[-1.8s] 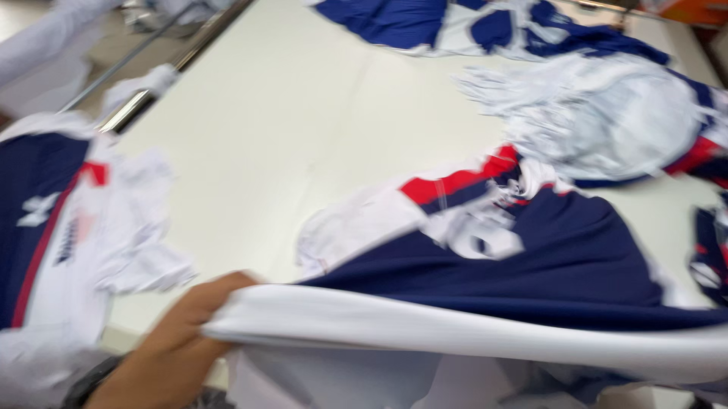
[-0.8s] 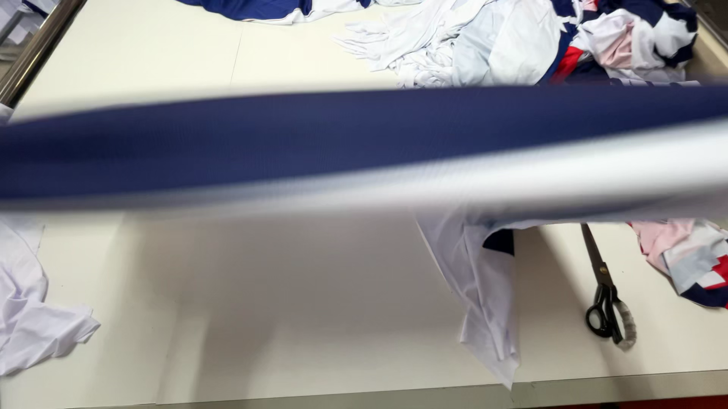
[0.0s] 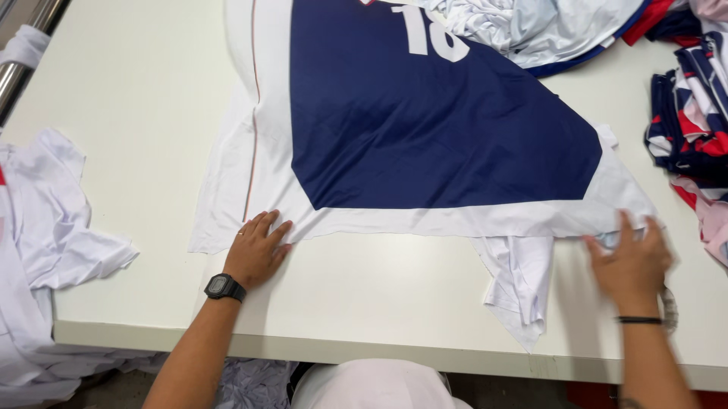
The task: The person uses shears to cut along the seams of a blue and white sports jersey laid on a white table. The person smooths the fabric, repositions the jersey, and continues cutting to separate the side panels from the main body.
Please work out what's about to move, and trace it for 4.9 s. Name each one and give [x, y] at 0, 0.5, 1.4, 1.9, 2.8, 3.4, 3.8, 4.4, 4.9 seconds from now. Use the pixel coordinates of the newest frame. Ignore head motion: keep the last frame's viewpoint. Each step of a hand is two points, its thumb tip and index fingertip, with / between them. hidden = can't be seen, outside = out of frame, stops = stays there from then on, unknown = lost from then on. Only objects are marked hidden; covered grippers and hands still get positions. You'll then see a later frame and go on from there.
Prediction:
navy and white number 18 jersey fabric: [415, 131] [423, 143] [416, 154] [415, 167] [302, 221] [312, 233] [344, 237] [368, 182] [378, 154]
black-handled shears: [668, 309] [668, 309] [665, 289] [547, 296] [631, 280] [695, 268] outside [676, 168] [586, 201]
left hand: [286, 244]/[288, 222] [275, 253]/[251, 227] [273, 295]/[225, 279] [347, 229]/[326, 196] [246, 329]/[238, 315] [211, 224]/[212, 224] [192, 84]/[188, 81] [176, 227]/[169, 215] [318, 250]/[321, 217]
right hand: [585, 240]/[623, 215] [515, 258]/[524, 231] [647, 292]/[669, 286] [548, 313]/[556, 296] unknown

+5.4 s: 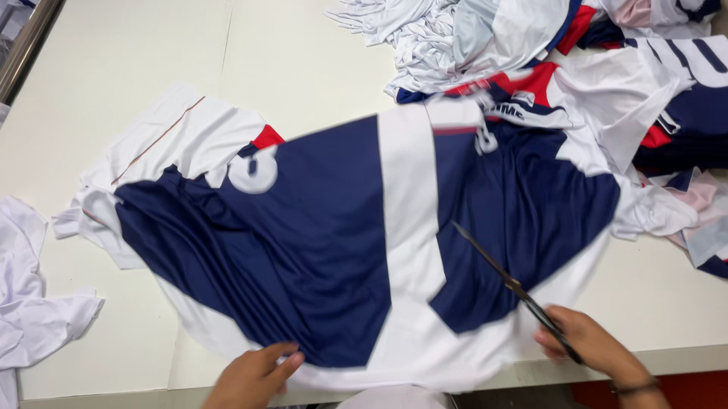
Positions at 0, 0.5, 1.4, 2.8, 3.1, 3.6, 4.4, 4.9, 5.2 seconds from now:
navy and white number 18 jersey fabric: [375, 233] [367, 224] [367, 249] [366, 207] [361, 214] [367, 204] [361, 157] [344, 181] [344, 181]
black-handled shears: [518, 290] [451, 140] [465, 191] [509, 161] [514, 234] [493, 183] [479, 108] [502, 214] [482, 248]
left hand: [294, 341]/[289, 333] [286, 159]/[290, 151] [216, 245]/[220, 231] [355, 225]/[338, 193] [352, 314]/[324, 271] [375, 150]/[362, 128] [364, 202]/[337, 176] [320, 349]/[295, 325] [343, 338]/[327, 305]
right hand: [525, 327]/[541, 328] [466, 169]/[475, 157] [503, 196]/[498, 184] [507, 198]/[531, 185] [500, 264]/[529, 254] [491, 214]/[514, 204] [479, 140]/[501, 122] [484, 248]/[502, 235] [466, 288]/[488, 272]

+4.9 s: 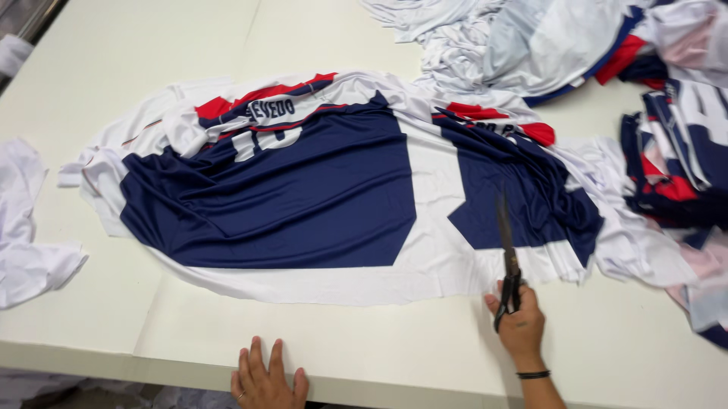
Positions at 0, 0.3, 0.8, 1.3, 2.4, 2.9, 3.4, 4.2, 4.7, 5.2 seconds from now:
navy and white number 18 jersey fabric: [353, 182] [353, 182] [353, 182] [353, 182] [353, 182] [353, 182] [353, 182] [353, 182] [352, 201] [337, 194]
black-handled shears: [510, 261] [484, 293] [457, 286] [472, 280] [537, 313] [511, 300] [502, 312] [506, 330] [420, 387] outside
left hand: [299, 368]/[278, 338] [324, 364]/[314, 326] [334, 343]/[330, 307] [347, 339]/[336, 302] [326, 336]/[314, 297] [318, 332]/[303, 295] [313, 323]/[313, 296] [312, 342]/[301, 310] [355, 306]/[353, 278] [383, 295]/[387, 259]
right hand: [486, 293]/[507, 283] [460, 332]/[486, 319] [445, 320]/[474, 312] [458, 319]/[490, 310] [497, 338]/[528, 346] [481, 328]/[510, 336] [476, 342]/[514, 346] [478, 361]/[514, 363] outside outside

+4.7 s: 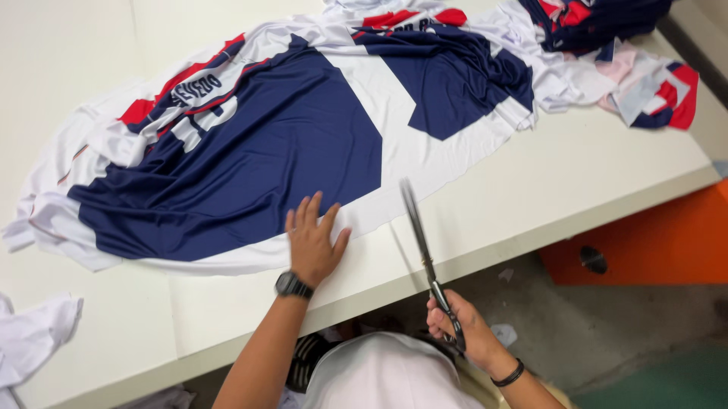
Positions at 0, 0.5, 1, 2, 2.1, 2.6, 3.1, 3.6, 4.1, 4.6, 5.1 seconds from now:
navy and white number 18 jersey fabric: [301, 136] [283, 136] [282, 131] [277, 131] [275, 130] stops
black-handled shears: [429, 267] [412, 300] [396, 272] [388, 242] [387, 236] [384, 227] [383, 225] [382, 219] [382, 201] stops
left hand: [346, 230]/[334, 206] [367, 210]/[357, 180] [369, 209]/[355, 179] [373, 210]/[355, 178] stops
right hand: [434, 309]/[432, 307] [412, 345]/[410, 355] [392, 299]/[391, 315] [382, 270]/[382, 292] [380, 261]/[382, 286] [375, 250]/[380, 277] [370, 247]/[378, 276] [372, 239]/[376, 266] [375, 220]/[378, 246] [371, 222]/[379, 248] [369, 223]/[376, 247]

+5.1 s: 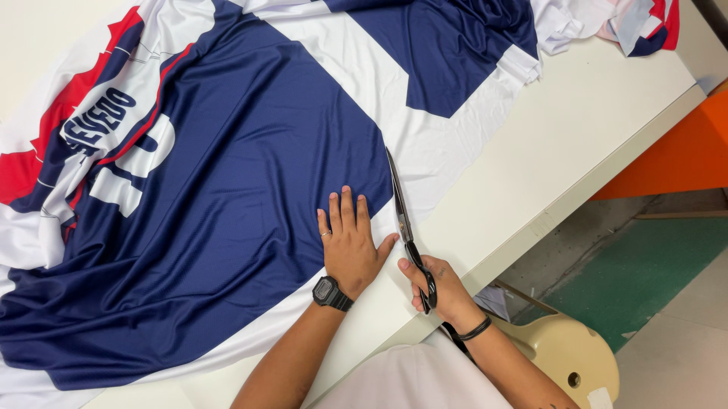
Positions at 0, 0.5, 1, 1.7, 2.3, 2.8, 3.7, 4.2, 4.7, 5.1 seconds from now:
navy and white number 18 jersey fabric: [262, 165] [261, 166] [260, 168] [262, 164] [274, 163] [290, 141] [309, 163] [284, 174] [283, 166] [284, 146]
black-handled shears: [405, 227] [404, 208] [401, 202] [400, 198] [412, 203] [441, 109] [483, 253] [470, 151] [418, 47] outside
left hand: [395, 234]/[359, 197] [395, 235]/[360, 196] [394, 233]/[360, 196] [394, 232]/[360, 194] [396, 232]/[360, 192] [327, 209]/[270, 185] [387, 240]/[339, 207] [228, 169]/[173, 154] [161, 127]/[110, 120] [150, 83]/[86, 75]
right hand: [402, 258]/[409, 277] [407, 234]/[408, 258] [400, 228]/[402, 247] [401, 219]/[405, 244] [422, 227]/[421, 251] [455, 157]/[473, 127] [509, 279]/[509, 288] [482, 198]/[502, 163] [437, 91]/[445, 53] [364, 12]/outside

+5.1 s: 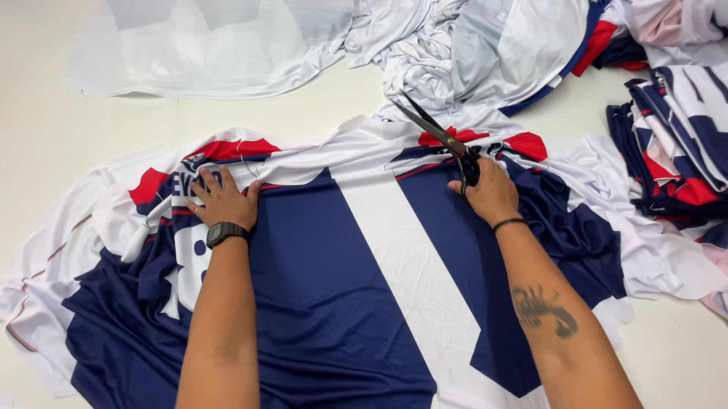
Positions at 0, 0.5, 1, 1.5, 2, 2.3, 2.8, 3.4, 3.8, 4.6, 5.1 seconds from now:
navy and white number 18 jersey fabric: [336, 267] [333, 287] [334, 306] [336, 301] [335, 304] [333, 302] [333, 303] [331, 299] [331, 298] [330, 296] [325, 296]
black-handled shears: [452, 143] outside outside outside outside outside outside outside outside [431, 401] [426, 396]
left hand: [264, 181]/[227, 162] [383, 390]/[359, 344] outside/[353, 379] outside/[365, 357] outside/[361, 358] stops
right hand: [451, 190]/[477, 171] outside outside outside outside outside outside outside outside outside outside

